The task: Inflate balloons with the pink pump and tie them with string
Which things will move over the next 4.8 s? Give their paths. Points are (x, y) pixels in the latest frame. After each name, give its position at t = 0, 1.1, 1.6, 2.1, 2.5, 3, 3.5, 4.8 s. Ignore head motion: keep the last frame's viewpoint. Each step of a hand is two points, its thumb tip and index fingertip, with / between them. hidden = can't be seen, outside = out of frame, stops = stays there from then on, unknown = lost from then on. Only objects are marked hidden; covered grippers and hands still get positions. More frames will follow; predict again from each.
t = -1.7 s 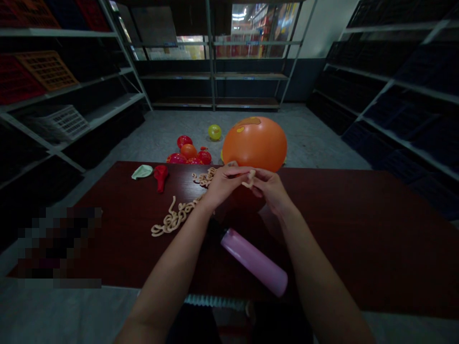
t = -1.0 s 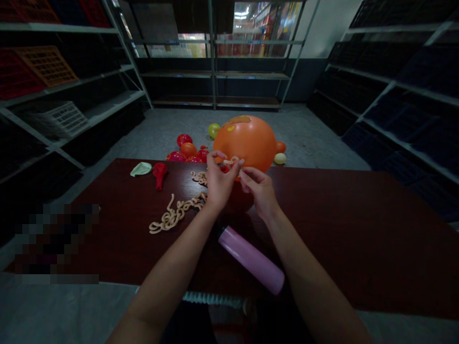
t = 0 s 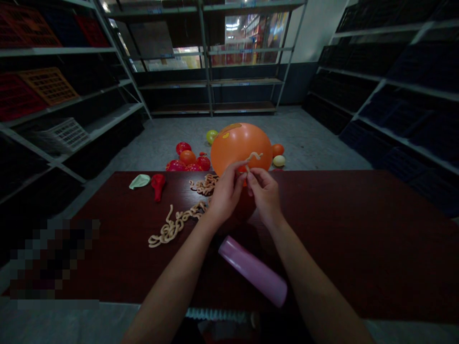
short piece of beige string: (252, 158) (243, 173) (248, 167) (244, 170) (245, 171) (246, 167) (244, 172) (244, 171)
left hand: (244, 175)/(248, 164) (239, 172)/(238, 180) (243, 179)/(244, 169) (238, 176)/(240, 177) (234, 180)/(239, 181) (240, 177)/(240, 172) (238, 180)/(238, 173) (237, 176)/(238, 177)

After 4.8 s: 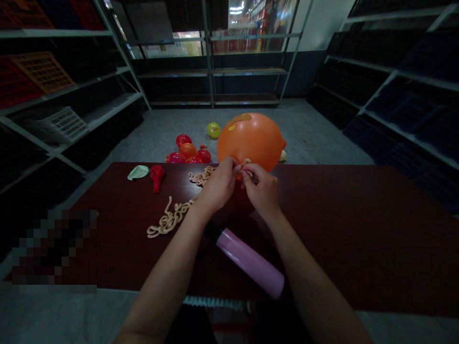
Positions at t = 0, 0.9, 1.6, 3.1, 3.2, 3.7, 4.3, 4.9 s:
orange balloon: (250, 141) (239, 136) (255, 145) (252, 137) (252, 134) (232, 111) (236, 145) hidden
short piece of beige string: (245, 163) (246, 166) (239, 168) (225, 172) (225, 172) (246, 152) hidden hidden
pink balloon pump: (247, 260) (247, 260) (247, 260) (247, 260) (247, 260) (247, 260) (247, 260) (237, 258)
left hand: (238, 168)/(238, 170) (240, 166)/(239, 170) (238, 160)/(234, 169) (216, 152)/(218, 161) (216, 152)/(217, 160) (242, 141)/(244, 147) (197, 158)/(199, 154) (166, 183)/(157, 183)
right hand: (242, 172)/(241, 173) (245, 169)/(244, 173) (240, 171)/(237, 176) (235, 177)/(236, 186) (235, 178)/(237, 186) (250, 171)/(249, 160) (251, 176)/(247, 175) (232, 256)/(237, 234)

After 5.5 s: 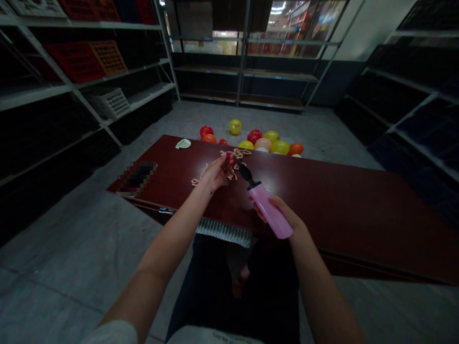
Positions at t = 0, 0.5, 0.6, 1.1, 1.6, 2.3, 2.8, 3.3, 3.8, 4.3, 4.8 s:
pink balloon pump: (268, 208) (269, 209) (268, 210) (270, 210) (271, 211) (231, 192) (236, 183) (252, 177) (247, 178) (244, 179) (257, 174)
red printed balloon: (229, 160) (229, 161) (224, 158) (231, 162) (229, 163) (193, 159) (154, 134) (201, 125) (197, 132) (153, 119) (213, 126)
left hand: (227, 153)/(230, 154) (227, 152)/(233, 154) (228, 151)/(234, 154) (238, 158)/(242, 162) (239, 163)/(242, 169) (204, 138)/(214, 156) (175, 128)/(183, 137) (218, 128)/(222, 145) (213, 133)/(222, 141) (170, 116)/(181, 127) (226, 127)/(234, 140)
right hand: (268, 197)/(255, 201) (266, 198)/(254, 201) (266, 198)/(254, 201) (267, 198)/(255, 201) (268, 193)/(249, 202) (227, 198)/(231, 181) (244, 188)/(248, 182) (252, 186)/(256, 180) (248, 186)/(252, 181) (247, 189)/(250, 181) (253, 185)/(258, 178)

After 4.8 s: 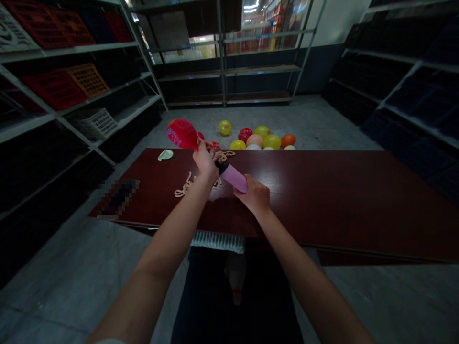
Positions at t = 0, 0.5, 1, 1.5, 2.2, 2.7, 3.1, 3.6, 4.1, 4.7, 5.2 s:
pink balloon pump: (234, 177) (222, 186) (231, 180) (235, 173) (218, 181) (227, 177) (232, 175) (218, 185) (231, 175) (223, 180) (220, 184)
red printed balloon: (182, 134) (142, 156) (129, 131) (189, 123) (82, 129) (149, 108) (163, 127) (110, 152) (145, 88) (164, 144) (110, 137)
left hand: (196, 132)/(207, 145) (162, 151)/(169, 161) (148, 121)/(162, 137) (208, 129)/(213, 144) (121, 127)/(128, 140) (178, 113)/(188, 135) (189, 128)/(198, 148) (140, 147)/(144, 156) (177, 97)/(186, 122) (187, 143)/(189, 153) (140, 135)/(144, 145)
right hand: (238, 187)/(242, 179) (231, 193)/(233, 185) (236, 189)/(239, 180) (237, 184)/(243, 177) (226, 192)/(234, 182) (230, 190)/(239, 185) (234, 184)/(242, 175) (230, 192)/(232, 186) (235, 186)/(241, 179) (231, 189)/(235, 184) (228, 191)/(232, 185)

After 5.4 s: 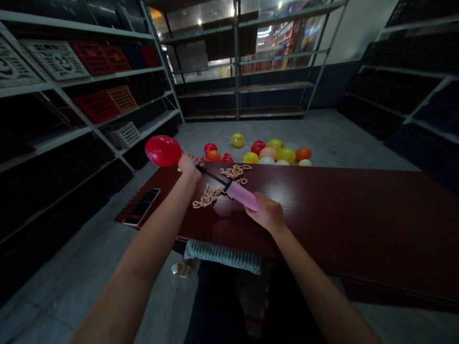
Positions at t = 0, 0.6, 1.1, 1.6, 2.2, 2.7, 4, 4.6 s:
pink balloon pump: (242, 196) (241, 193) (232, 202) (241, 196) (236, 196) (240, 197) (240, 197) (236, 197)
red printed balloon: (164, 151) (178, 163) (134, 168) (167, 149) (174, 161) (153, 153) (139, 151) (167, 165)
left hand: (185, 149)/(190, 158) (202, 160)/(208, 170) (166, 165)/(164, 171) (192, 151)/(198, 163) (199, 163)/(198, 169) (177, 154)/(181, 159) (168, 148)/(175, 158) (194, 163)/(195, 171)
right hand: (249, 204)/(253, 199) (249, 203)/(251, 189) (243, 209)/(232, 199) (246, 207)/(247, 188) (243, 207)/(241, 190) (244, 207)/(243, 191) (244, 208)/(246, 194) (241, 207)/(242, 192)

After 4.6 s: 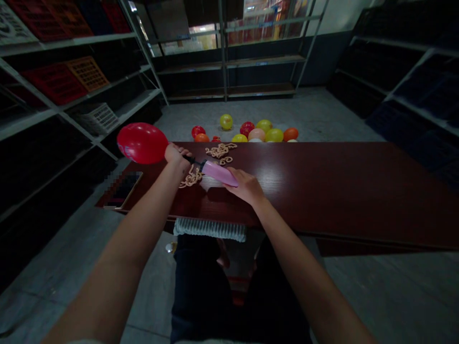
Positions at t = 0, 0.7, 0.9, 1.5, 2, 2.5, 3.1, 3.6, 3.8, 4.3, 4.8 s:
pink balloon pump: (219, 174) (224, 172) (226, 172) (217, 177) (226, 169) (219, 177) (223, 171) (224, 170) (217, 179) (222, 173) (231, 167)
red printed balloon: (143, 143) (120, 120) (155, 132) (130, 149) (105, 105) (138, 145) (92, 123) (148, 134) (136, 157) (83, 125) (152, 113)
left hand: (174, 142)/(175, 149) (158, 125)/(166, 136) (185, 133)/(191, 145) (167, 148)/(166, 154) (153, 110)/(167, 130) (174, 147)/(177, 155) (137, 120)/(147, 132) (185, 139)/(190, 149) (171, 153)/(171, 159) (134, 127)/(139, 136) (193, 121)/(199, 138)
right hand: (225, 183)/(226, 169) (230, 182)/(232, 169) (231, 182)/(233, 168) (223, 188)/(224, 173) (230, 180)/(233, 166) (224, 186)/(226, 172) (227, 181)/(230, 168) (227, 181)/(231, 168) (223, 187)/(224, 173) (226, 182)/(229, 169) (231, 177)/(236, 164)

